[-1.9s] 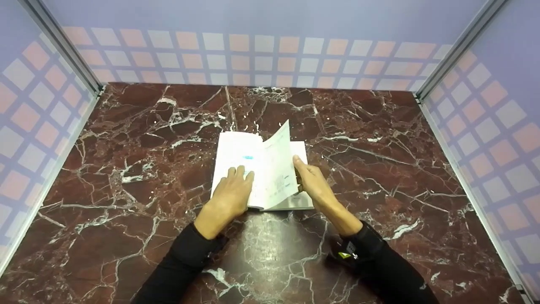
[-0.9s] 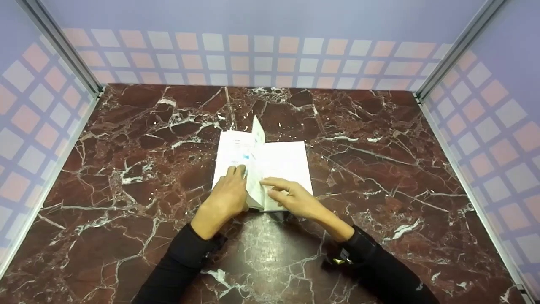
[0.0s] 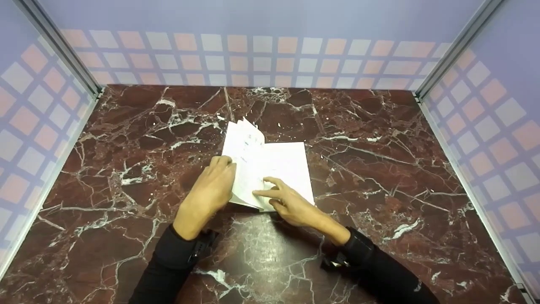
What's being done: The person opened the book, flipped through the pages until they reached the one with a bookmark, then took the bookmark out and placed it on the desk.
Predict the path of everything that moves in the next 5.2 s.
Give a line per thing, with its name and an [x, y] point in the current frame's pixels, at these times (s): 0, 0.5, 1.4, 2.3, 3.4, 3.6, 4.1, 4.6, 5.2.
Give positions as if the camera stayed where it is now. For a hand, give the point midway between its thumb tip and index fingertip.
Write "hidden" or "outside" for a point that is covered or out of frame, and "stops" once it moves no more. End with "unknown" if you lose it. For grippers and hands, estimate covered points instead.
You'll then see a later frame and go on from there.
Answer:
left hand: [226, 173] [250, 172] [245, 189] [244, 192] [243, 193] [243, 193] [244, 192] [245, 192] [239, 186]
right hand: [260, 194] [260, 195] [289, 175] [280, 179] [294, 157] [290, 163] [284, 163] [269, 175] [261, 187]

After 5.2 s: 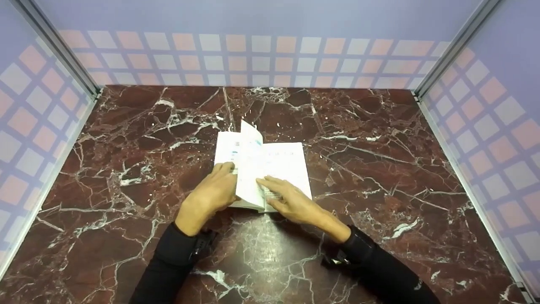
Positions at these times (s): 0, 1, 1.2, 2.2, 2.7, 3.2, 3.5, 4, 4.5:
left hand: [238, 186] [231, 167] [252, 172] [243, 189] stops
right hand: [260, 187] [263, 194] [263, 194] [287, 168] [286, 182] [284, 183] [281, 184] [285, 165] [299, 153]

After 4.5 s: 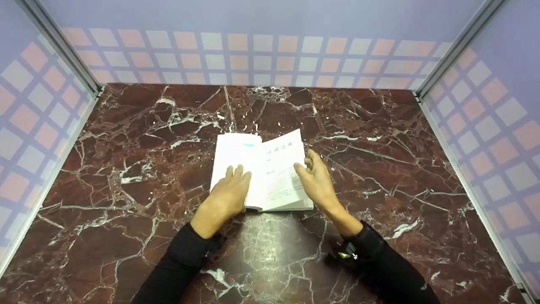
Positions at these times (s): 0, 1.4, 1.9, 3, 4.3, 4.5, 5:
left hand: [240, 188] [245, 186] [248, 188] [235, 172] [251, 187] [249, 187] [246, 188]
right hand: [299, 153] [273, 167] [265, 175] [262, 187] [263, 185] [274, 176] [290, 183]

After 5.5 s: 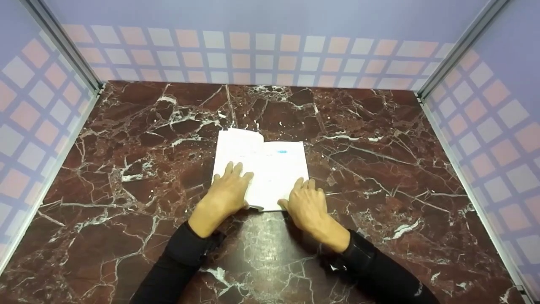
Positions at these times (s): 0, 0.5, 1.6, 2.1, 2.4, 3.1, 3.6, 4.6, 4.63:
right hand: [288, 186] [283, 193] [291, 154] [274, 170] [269, 173] [261, 185] [262, 187] [267, 187] [267, 188]

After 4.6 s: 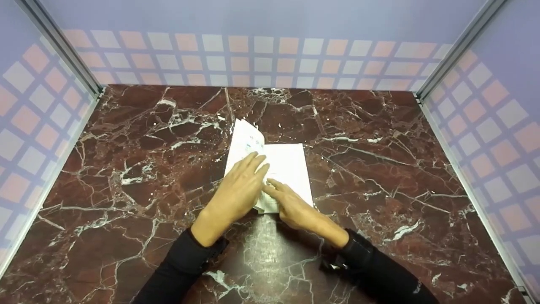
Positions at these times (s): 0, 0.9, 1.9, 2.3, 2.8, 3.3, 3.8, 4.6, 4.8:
left hand: [260, 173] [249, 189] [245, 192] [245, 194] [246, 193] [247, 192] [254, 189] [235, 176] [229, 174]
right hand: [267, 190] [276, 178] [286, 187] [285, 190] [277, 179] [287, 166] [283, 169] [262, 185] [262, 190]

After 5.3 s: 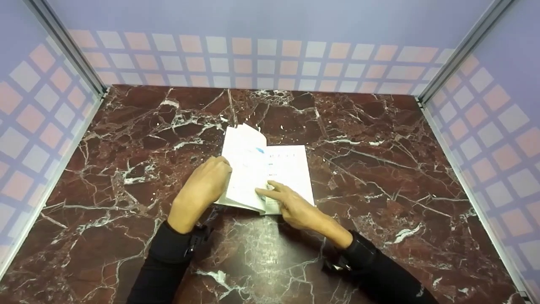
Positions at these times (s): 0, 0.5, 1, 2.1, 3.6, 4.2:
left hand: [223, 173] [235, 160] [254, 176] [252, 192] stops
right hand: [267, 195] [265, 196] [267, 196] [291, 187] [279, 178] [293, 160]

